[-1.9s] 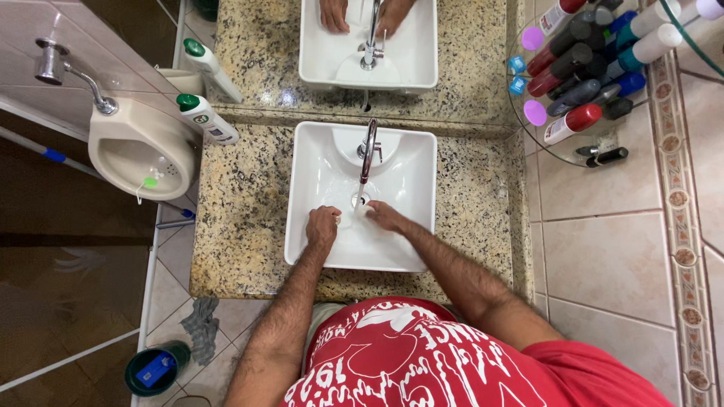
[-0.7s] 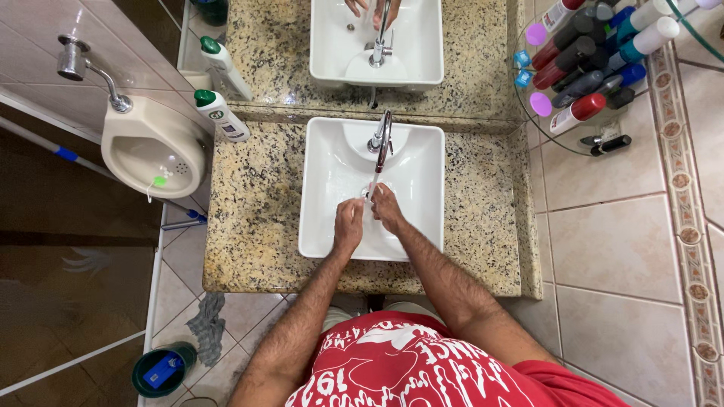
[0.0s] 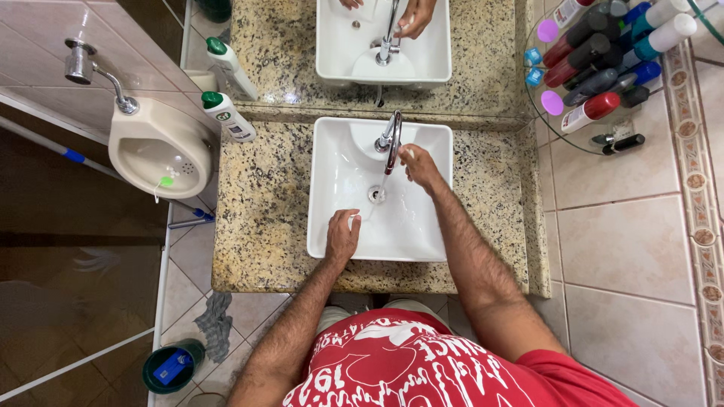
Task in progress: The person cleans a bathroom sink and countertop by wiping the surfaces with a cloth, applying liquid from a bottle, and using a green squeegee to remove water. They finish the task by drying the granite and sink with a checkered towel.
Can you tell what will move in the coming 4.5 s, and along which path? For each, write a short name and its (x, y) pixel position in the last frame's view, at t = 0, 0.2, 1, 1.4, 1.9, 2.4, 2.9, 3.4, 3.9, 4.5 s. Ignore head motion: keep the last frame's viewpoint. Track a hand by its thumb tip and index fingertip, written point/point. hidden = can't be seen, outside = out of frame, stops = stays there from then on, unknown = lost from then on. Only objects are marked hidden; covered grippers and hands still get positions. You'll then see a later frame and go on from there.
small white cleaning cloth: (409, 154) (409, 141) (377, 222) (353, 165) (317, 144) (326, 123) (322, 140) (308, 202) (366, 220) (431, 240)
chrome faucet handle: (400, 150) (400, 144) (396, 139) stops
left hand: (357, 217)/(356, 213) (358, 217)/(356, 212) (360, 216)/(356, 207) (325, 220)/(324, 211) (291, 192)/(298, 188) (325, 121)/(317, 119) (320, 151)/(316, 153) (324, 236)/(318, 236) (336, 281)/(341, 260) (347, 225)/(337, 210)
right hand: (401, 148)/(397, 155) (400, 133)/(396, 146) (372, 220)/(370, 213) (349, 159)/(351, 159) (324, 136)/(316, 140) (328, 165)/(323, 156) (336, 191)/(331, 191) (303, 208)/(309, 189) (368, 257)/(357, 240) (454, 232)/(465, 217)

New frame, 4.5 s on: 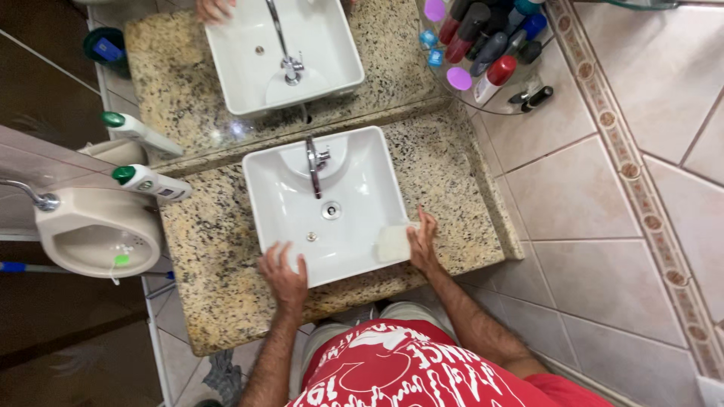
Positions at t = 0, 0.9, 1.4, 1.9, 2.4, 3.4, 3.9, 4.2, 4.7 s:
small white cleaning cloth: (393, 243) (441, 130) (429, 125) (452, 144) (463, 166) (403, 271) (434, 246) (467, 197) (463, 182)
left hand: (303, 257)/(288, 245) (300, 246)/(286, 240) (307, 248)/(287, 240) (427, 212)/(413, 184) (425, 195)/(413, 172) (402, 299)/(402, 278) (423, 284)/(417, 262) (426, 267)/(416, 243) (429, 267)/(412, 239)
right hand: (411, 228)/(418, 211) (441, 127)/(441, 127) (406, 133)/(421, 115) (435, 156)/(442, 134) (454, 169)/(457, 150) (405, 261)/(397, 263) (423, 259)/(432, 234) (452, 210)/(465, 187) (449, 194)/(455, 173)

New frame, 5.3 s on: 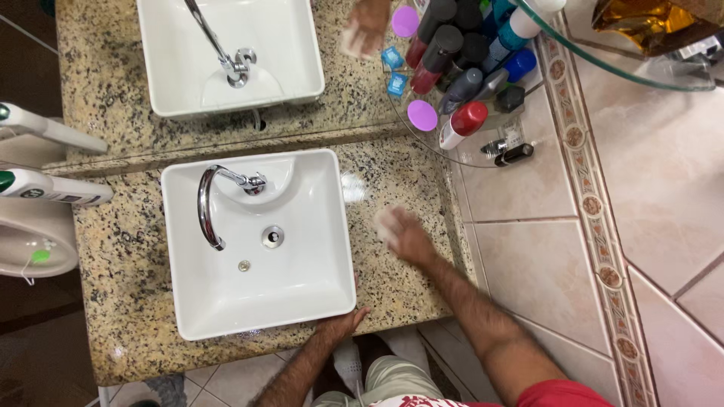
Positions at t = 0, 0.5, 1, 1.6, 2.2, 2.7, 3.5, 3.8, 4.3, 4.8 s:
small white cleaning cloth: (389, 224) (369, 267) (385, 298) (171, 352) (85, 381) (226, 274) (251, 261) (245, 252) (252, 252) (254, 253)
left hand: (370, 309)/(354, 274) (383, 319)/(368, 282) (332, 348)/(314, 316) outside/(131, 381) outside/(45, 387) (219, 274)/(225, 260) (235, 256)/(247, 250) (234, 255)/(260, 246) (229, 249)/(254, 240) (232, 263)/(247, 250)
right hand: (384, 233)/(379, 212) (372, 280)/(363, 258) (368, 308)/(383, 286) (146, 388)/(167, 337) (102, 369)/(105, 355) (247, 190)/(256, 175) (252, 250)/(260, 248) (237, 252)/(244, 252) (246, 258)/(245, 254) (246, 236)/(249, 250)

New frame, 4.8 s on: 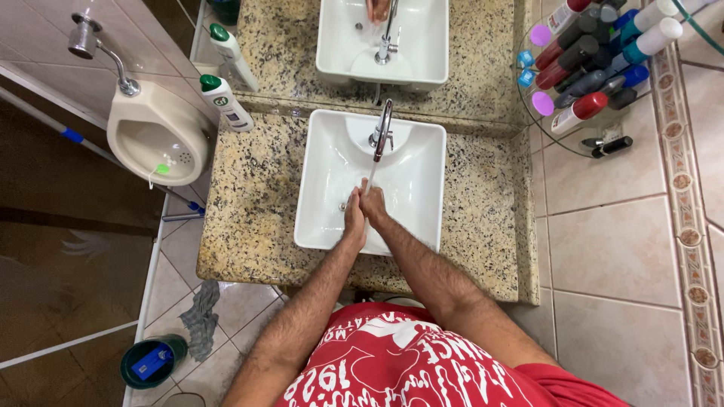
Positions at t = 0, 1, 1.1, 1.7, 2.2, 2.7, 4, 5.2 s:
small white cleaning cloth: (362, 192) (386, 189) (377, 196) (359, 190) (364, 194) (369, 198) (370, 194) (378, 186)
left hand: (351, 191)/(355, 190) (353, 184)/(370, 191) (350, 182)/(370, 189) (340, 181)/(349, 177) (346, 184)/(351, 186) (354, 183)/(371, 183) (369, 179)/(366, 177) (372, 189)/(370, 172)
right hand: (360, 178)/(355, 192) (389, 176)/(385, 178) (383, 181)/(386, 178) (355, 188)/(347, 187) (354, 179)/(355, 184) (368, 183)/(367, 184) (376, 188)/(375, 183) (377, 173)/(381, 176)

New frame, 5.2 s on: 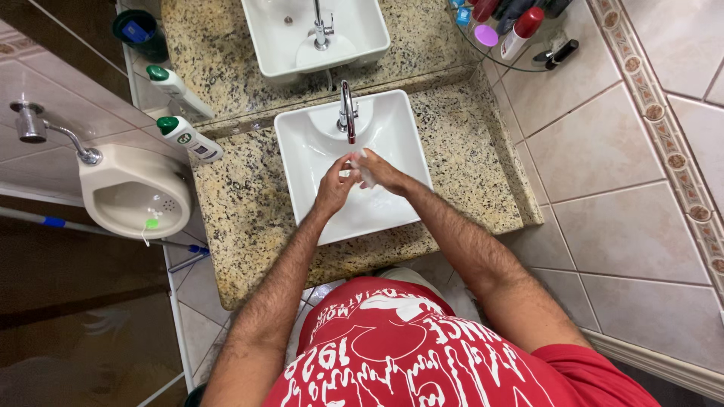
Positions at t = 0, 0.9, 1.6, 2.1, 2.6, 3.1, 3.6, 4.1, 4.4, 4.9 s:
small white cleaning cloth: (361, 167) (368, 169) (372, 166) (369, 179) (435, 170) (477, 118) (430, 107) (419, 94) (476, 105) (496, 151)
left hand: (356, 172)/(349, 157) (366, 182)/(362, 165) (369, 190)/(364, 177) (350, 164)/(362, 168) (397, 173)/(398, 166) (438, 165)/(424, 140) (443, 118)/(424, 96) (442, 109)/(422, 87) (443, 109)/(423, 90) (444, 113)/(426, 98)
right hand: (356, 156)/(360, 158) (367, 188)/(378, 160) (371, 169)/(374, 157) (376, 199)/(375, 190) (446, 171)/(442, 167) (457, 131)/(471, 110) (421, 130)/(421, 105) (406, 118)/(411, 92) (456, 118)/(466, 97) (472, 164)/(488, 142)

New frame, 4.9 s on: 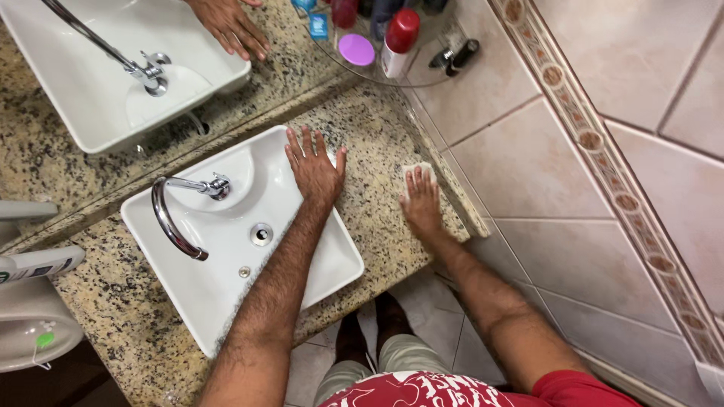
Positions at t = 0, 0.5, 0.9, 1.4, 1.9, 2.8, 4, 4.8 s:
small white cleaning cloth: (419, 179) (444, 215) (364, 285) (445, 188) (392, 94) (357, 84) (181, 160) (137, 192)
left hand: (343, 151)/(316, 133) (347, 161)/(323, 146) (368, 219)/(346, 193) (369, 237)/(347, 207) (347, 177)/(323, 152) (341, 173)/(327, 151) (161, 261)/(152, 247) (121, 198)/(150, 193)
right hand: (394, 200)/(407, 170) (423, 231)/(438, 208) (375, 301)/(356, 289) (449, 216)/(437, 189) (400, 120)/(385, 95) (358, 88)/(363, 79) (190, 161)/(201, 167) (182, 160)/(179, 159)

